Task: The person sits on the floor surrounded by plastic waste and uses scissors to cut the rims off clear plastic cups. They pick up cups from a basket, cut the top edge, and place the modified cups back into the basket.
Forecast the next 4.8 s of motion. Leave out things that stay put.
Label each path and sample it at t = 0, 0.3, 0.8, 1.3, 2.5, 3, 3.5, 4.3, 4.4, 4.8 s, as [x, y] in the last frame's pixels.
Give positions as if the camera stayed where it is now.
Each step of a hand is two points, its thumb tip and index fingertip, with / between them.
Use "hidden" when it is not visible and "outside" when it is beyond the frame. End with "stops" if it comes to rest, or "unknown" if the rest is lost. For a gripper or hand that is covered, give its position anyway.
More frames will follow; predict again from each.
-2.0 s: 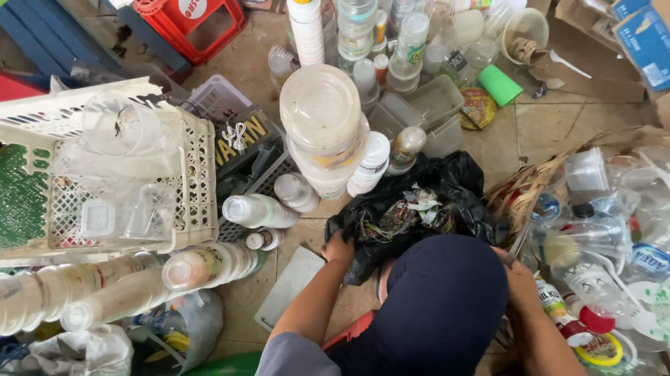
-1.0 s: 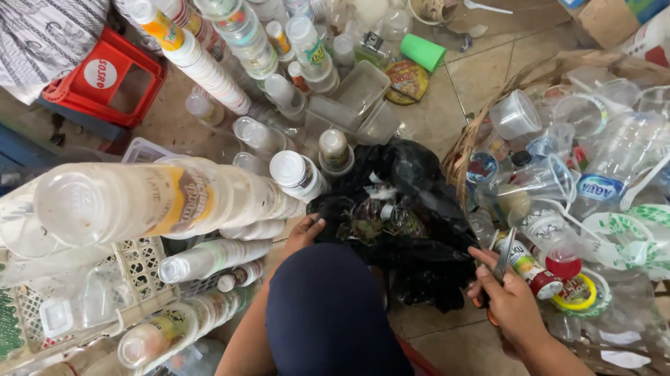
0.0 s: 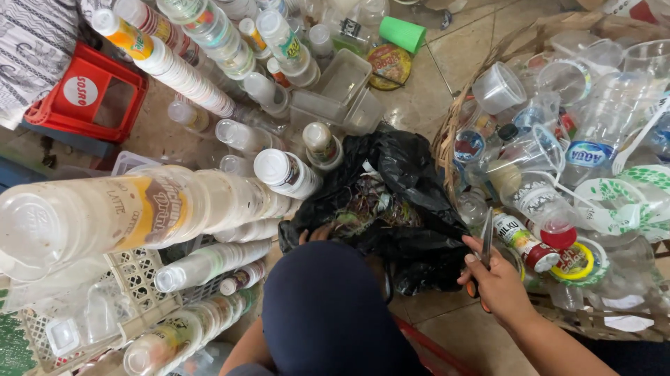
black-handled scissors: [485, 256] [475, 254] [384, 244] [419, 217] [422, 225] [391, 242] [394, 254] outside outside [608, 255]
black plastic bag of scraps: [383, 209] [382, 209] [385, 210] [385, 208] [381, 206] [380, 204] [388, 202] [391, 175] stops
left hand: [336, 237]/[334, 229] [332, 232]/[333, 222] [347, 237]/[351, 233] [354, 198]/[355, 195] [335, 215]/[340, 207] [341, 221]/[336, 214] [321, 204]/[327, 186] [491, 223]/[498, 186] [528, 223]/[526, 192] [653, 319]/[617, 239]
right hand: [471, 258]/[465, 240] [456, 263]/[450, 241] [380, 259]/[382, 253] [412, 223]/[412, 204] [414, 233]/[414, 212] [392, 258]/[392, 238] [393, 269]/[390, 256] outside/[658, 255] outside [619, 221]/[601, 224]

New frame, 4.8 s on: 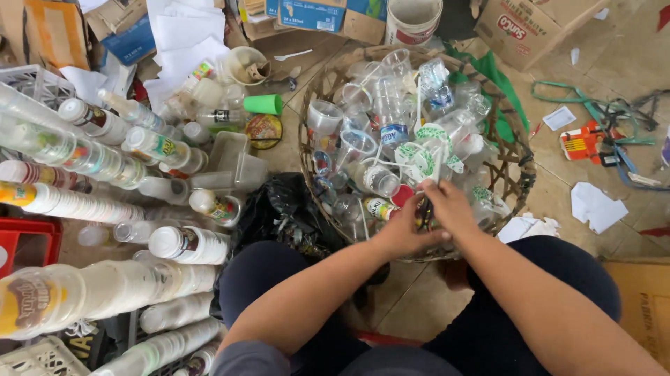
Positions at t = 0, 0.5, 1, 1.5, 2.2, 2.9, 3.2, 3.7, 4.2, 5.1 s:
black-handled scissors: [424, 209] [400, 188] [423, 181] [419, 185] [423, 174] [445, 172] [424, 182] [439, 169] [437, 169] [410, 203]
clear plastic cup: [353, 151] [353, 151] [353, 151] [363, 158] [389, 197] [395, 193] [387, 201] [380, 174] [381, 175] [339, 178]
left hand: [450, 239]/[424, 195] [417, 222]/[406, 190] [420, 202]/[407, 160] [383, 176]/[355, 153] [400, 232]/[382, 175] [377, 225]/[370, 193] [382, 230]/[376, 182] [348, 168]/[340, 157] [374, 191]/[353, 158] [358, 204]/[330, 144]
right hand: [421, 182]/[420, 189] [411, 202]/[401, 182] [407, 201]/[411, 191] [409, 198]/[413, 190] [408, 185]/[417, 174] [429, 187]/[438, 172] [408, 196]/[418, 179] [419, 181]/[433, 169] [418, 178]/[433, 167] [413, 229]/[415, 202]

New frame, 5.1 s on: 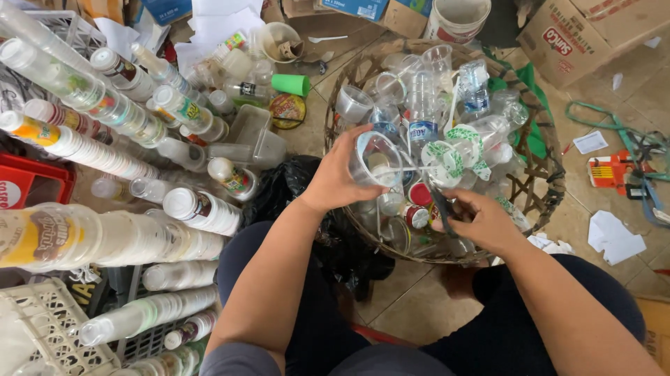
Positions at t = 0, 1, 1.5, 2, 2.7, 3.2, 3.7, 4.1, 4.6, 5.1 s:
black-handled scissors: [438, 200] [418, 198] [419, 197] [418, 198] [421, 200] [422, 196] [421, 200] stops
clear plastic cup: [375, 162] [373, 168] [361, 191] [358, 195] [356, 198] [363, 183] [358, 186] [353, 192] [350, 196] [351, 198]
left hand: [389, 191]/[371, 125] [389, 193]/[372, 135] [389, 206]/[383, 152] [385, 204]/[384, 162] [376, 193]/[383, 168] [393, 190]/[371, 144] [384, 184]/[377, 150] [373, 173]/[376, 156] [366, 164]/[374, 163] [360, 160]/[375, 167]
right hand: [438, 226]/[442, 199] [433, 230]/[430, 202] [432, 229]/[431, 199] [433, 230]/[431, 200] [435, 228]/[432, 200] [436, 226]/[435, 200] [435, 231]/[434, 203] stops

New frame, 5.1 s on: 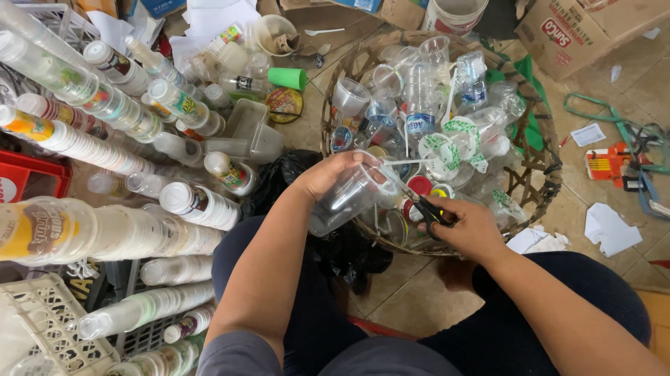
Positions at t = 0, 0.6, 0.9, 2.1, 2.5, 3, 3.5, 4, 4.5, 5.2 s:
black-handled scissors: [415, 198] [420, 199] [425, 200] [459, 166] [459, 162] [436, 181] [419, 200] [425, 197] stops
clear plastic cup: [349, 194] [364, 190] [360, 185] [408, 187] [410, 191] [385, 187] [375, 171] [382, 171] [385, 172] [384, 177]
left hand: [357, 156]/[373, 163] [392, 199]/[377, 149] [380, 190]/[376, 149] [406, 221]/[408, 155] [414, 224]/[411, 152] [389, 167]/[388, 159] [366, 144]/[365, 139] [370, 146]/[369, 142] [373, 147]/[372, 143] [377, 150]/[378, 146]
right hand: [428, 231]/[427, 201] [433, 228]/[431, 201] [427, 228]/[432, 198] [430, 189]/[438, 171] [431, 186]/[444, 167] [421, 210]/[427, 185] [417, 238]/[422, 209] [417, 229]/[424, 209] stops

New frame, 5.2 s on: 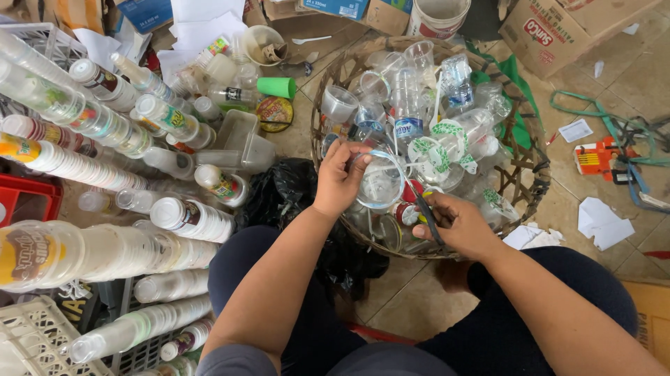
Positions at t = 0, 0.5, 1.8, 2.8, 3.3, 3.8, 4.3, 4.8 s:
left hand: [369, 154]/[369, 150] [371, 154]/[356, 154] [406, 199]/[377, 139] [403, 201]/[377, 147] [408, 198]/[374, 150] [405, 200]/[379, 148] [403, 206]/[388, 146] [402, 202]/[382, 146]

